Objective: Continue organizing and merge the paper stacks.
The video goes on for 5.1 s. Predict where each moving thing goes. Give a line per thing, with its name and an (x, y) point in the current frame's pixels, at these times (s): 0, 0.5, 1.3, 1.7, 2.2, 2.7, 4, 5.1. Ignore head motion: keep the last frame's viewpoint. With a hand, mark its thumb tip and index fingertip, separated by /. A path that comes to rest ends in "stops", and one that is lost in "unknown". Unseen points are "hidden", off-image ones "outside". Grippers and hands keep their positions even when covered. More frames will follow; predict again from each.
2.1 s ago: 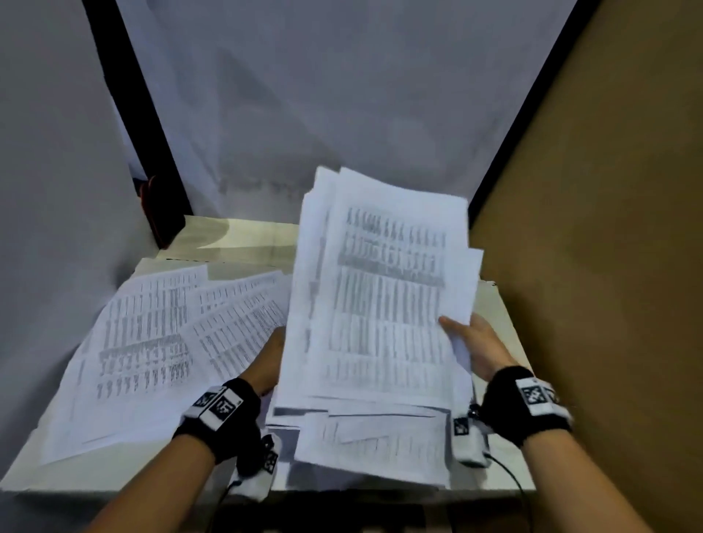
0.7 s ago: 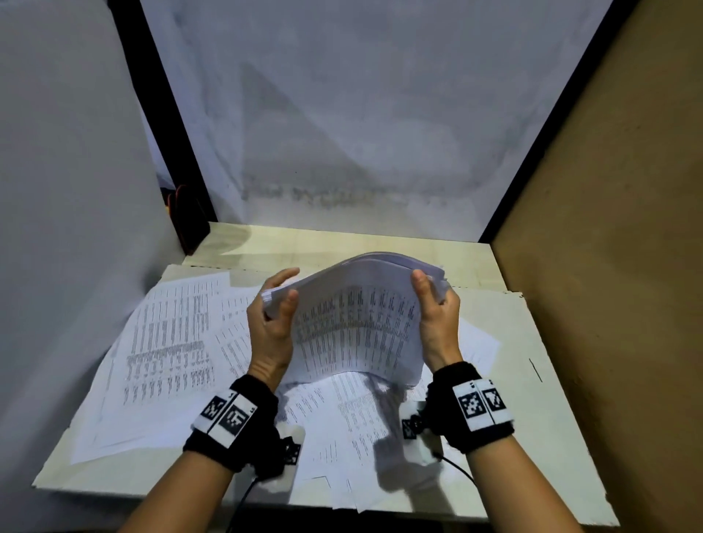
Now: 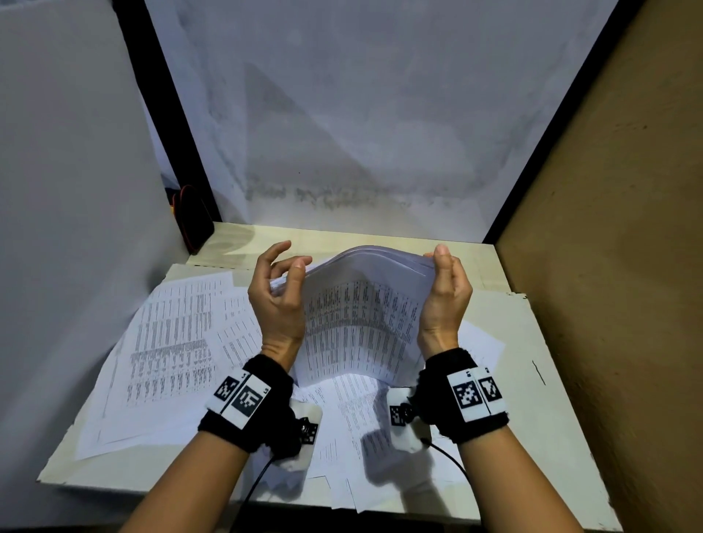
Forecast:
stack of printed papers: (360, 316) (360, 317) (346, 313) (350, 320) (316, 319) (295, 344) (308, 346) (314, 350)
fanned bunch of printed sheets: (368, 418) (368, 418) (368, 418) (368, 418) (368, 418) (377, 348) (429, 371) (475, 357)
left hand: (299, 258)/(293, 244) (313, 274)/(294, 243) (313, 308)/(298, 288) (327, 335)/(310, 314) (279, 338)/(265, 351) (263, 364)/(249, 377) (274, 370)/(276, 377) (280, 372)/(283, 372)
right hand: (434, 247)/(421, 262) (410, 287)/(412, 264) (382, 313)/(388, 299) (380, 327)/(383, 318) (438, 333)/(444, 334) (397, 376)/(420, 374) (484, 350)/(487, 349) (533, 322)/(536, 321)

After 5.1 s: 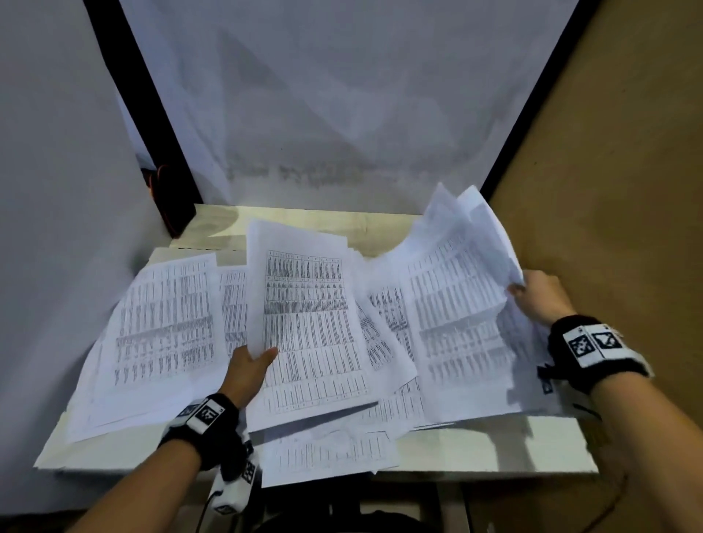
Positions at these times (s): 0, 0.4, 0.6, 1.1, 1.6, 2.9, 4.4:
stack of printed papers: (308, 324) (302, 317) (304, 296) (360, 260) (357, 258) (329, 262) (333, 287)
fanned bunch of printed sheets: (467, 313) (542, 211) (438, 256) (383, 237) hidden hidden hidden
left hand: (275, 347)/(278, 347) (271, 335)/(273, 332) (306, 318)/(309, 312) (271, 235)/(317, 249) (324, 280)/(312, 259) (286, 257)/(280, 249) (243, 220)/(241, 213)
right hand: (518, 286)/(521, 285) (616, 223)/(613, 225) (491, 276)/(490, 274) (417, 286)/(423, 267) (395, 288)/(401, 266) (374, 268)/(379, 250) (409, 217)/(393, 222)

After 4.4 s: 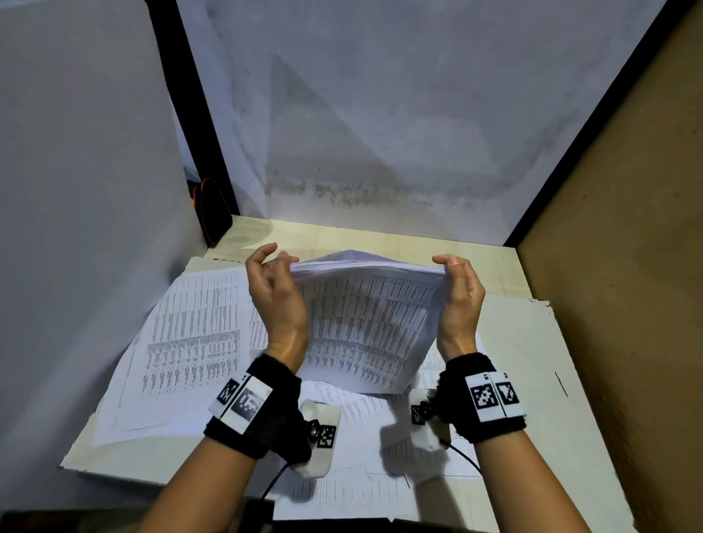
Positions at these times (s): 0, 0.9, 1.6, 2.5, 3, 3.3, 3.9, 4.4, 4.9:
stack of printed papers: (366, 324) (353, 318) (350, 315) (399, 304) (397, 311) (399, 309) (400, 314) (410, 338) (406, 339)
small pile of printed sheets: (187, 346) (187, 346) (187, 346) (185, 345) (203, 344) (224, 343) (247, 345) (259, 349) (223, 262)
left hand: (281, 249)/(280, 240) (310, 323)/(298, 300) (300, 311)/(300, 297) (235, 366)/(205, 346) (206, 363)/(165, 349) (197, 368)/(146, 364) (229, 377)/(185, 363) (245, 361)/(231, 362) (193, 296)/(195, 295)
right hand: (452, 258)/(433, 260) (397, 319)/(401, 303) (389, 324)/(392, 307) (425, 314)/(430, 314) (424, 322)/(427, 323) (423, 320)/(426, 322) (425, 325)/(429, 329) (434, 348)/(440, 356) (438, 339)/(440, 340)

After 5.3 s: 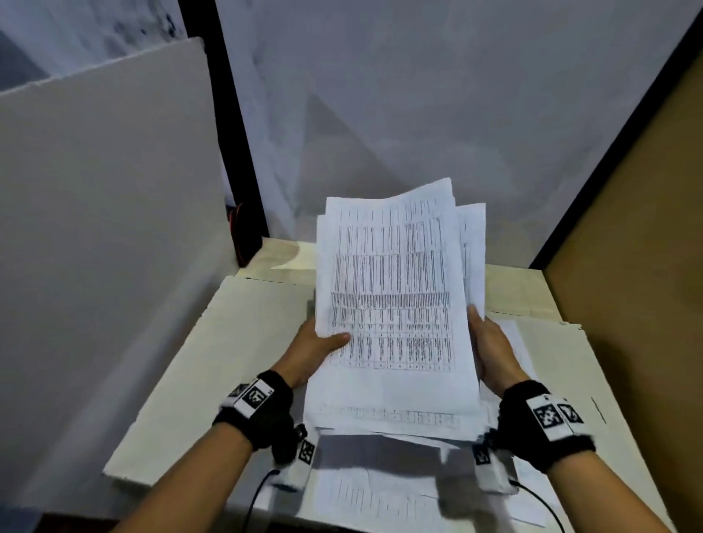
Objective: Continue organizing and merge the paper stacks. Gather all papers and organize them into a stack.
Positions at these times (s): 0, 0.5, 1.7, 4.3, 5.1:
stack of printed papers: (401, 313) (406, 337) (343, 364) (380, 303) (425, 317)
loose bunch of printed sheets: hidden (500, 373) (486, 395) (425, 347) hidden
left hand: (350, 337)/(351, 311) (382, 334)/(352, 301) (315, 371)/(315, 367) (369, 335)/(379, 347) (382, 349)/(373, 322)
right hand: (461, 305)/(441, 310) (431, 339)/(436, 325) (515, 391)/(548, 406) (484, 345)/(473, 325) (456, 369)/(465, 343)

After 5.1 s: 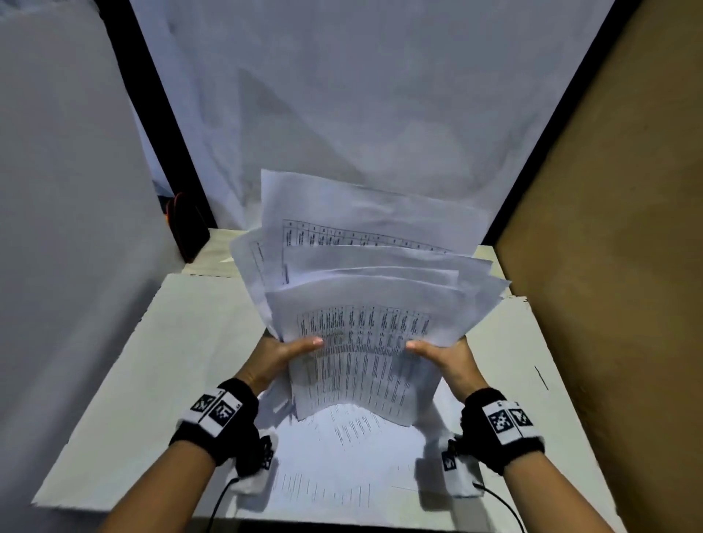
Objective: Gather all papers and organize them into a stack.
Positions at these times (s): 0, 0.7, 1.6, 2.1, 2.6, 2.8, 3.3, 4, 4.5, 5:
stack of printed papers: (368, 308) (365, 308) (361, 331) (362, 336) (361, 320) (355, 327) (356, 325) (353, 331) (350, 303) (355, 317)
left hand: (320, 347)/(317, 317) (328, 314)/(318, 302) (301, 261)/(270, 251) (280, 269)/(275, 253) (302, 307)/(292, 284) (302, 312)/(276, 276) (303, 313)/(294, 289) (302, 315)/(289, 292) (308, 300)/(314, 293) (320, 332)/(319, 322)
right hand: (401, 357)/(411, 329) (395, 322)/(406, 312) (439, 264)/(426, 280) (455, 268)/(433, 269) (408, 311)/(415, 293) (404, 316)/(415, 291) (398, 317)/(398, 308) (394, 319)/(396, 309) (394, 289)/(397, 269) (390, 326)/(390, 321)

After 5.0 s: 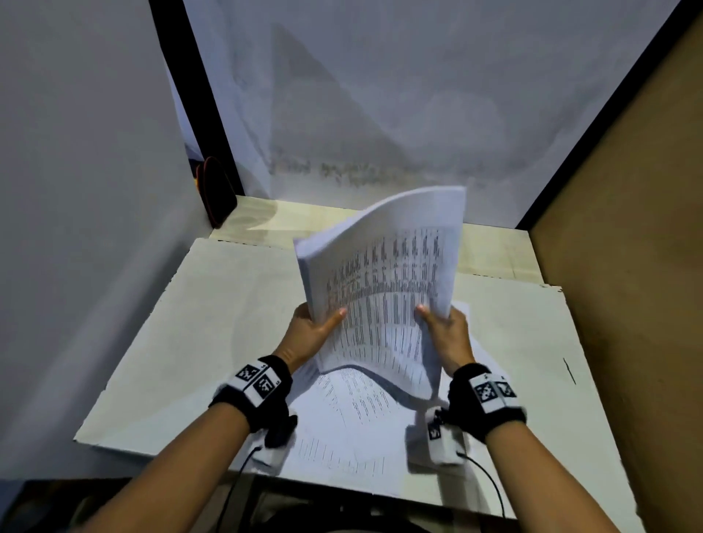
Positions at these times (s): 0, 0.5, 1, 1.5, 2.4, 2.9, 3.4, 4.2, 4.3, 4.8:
stack of printed papers: (382, 295) (312, 326) (292, 342) (284, 340) (367, 307) (379, 306) (378, 306) (369, 298) (364, 299) (351, 277)
bunch of printed table sheets: (362, 401) (362, 401) (374, 323) (378, 315) (370, 299) hidden hidden hidden hidden hidden
left hand: (346, 307)/(346, 296) (280, 335)/(282, 330) (259, 354)/(262, 346) (250, 353)/(254, 348) (287, 274)/(326, 285) (347, 299)/(329, 275) (324, 247)/(299, 229) (329, 290)/(321, 280) (317, 293)/(314, 282) (310, 310)/(310, 295)
right hand: (419, 306)/(418, 302) (475, 346)/(487, 345) (421, 344)/(435, 358) (429, 336)/(437, 326) (416, 319)/(417, 301) (402, 320)/(415, 292) (466, 237)/(442, 261) (408, 300)/(409, 300) (411, 302)/(412, 287) (397, 278)/(395, 272)

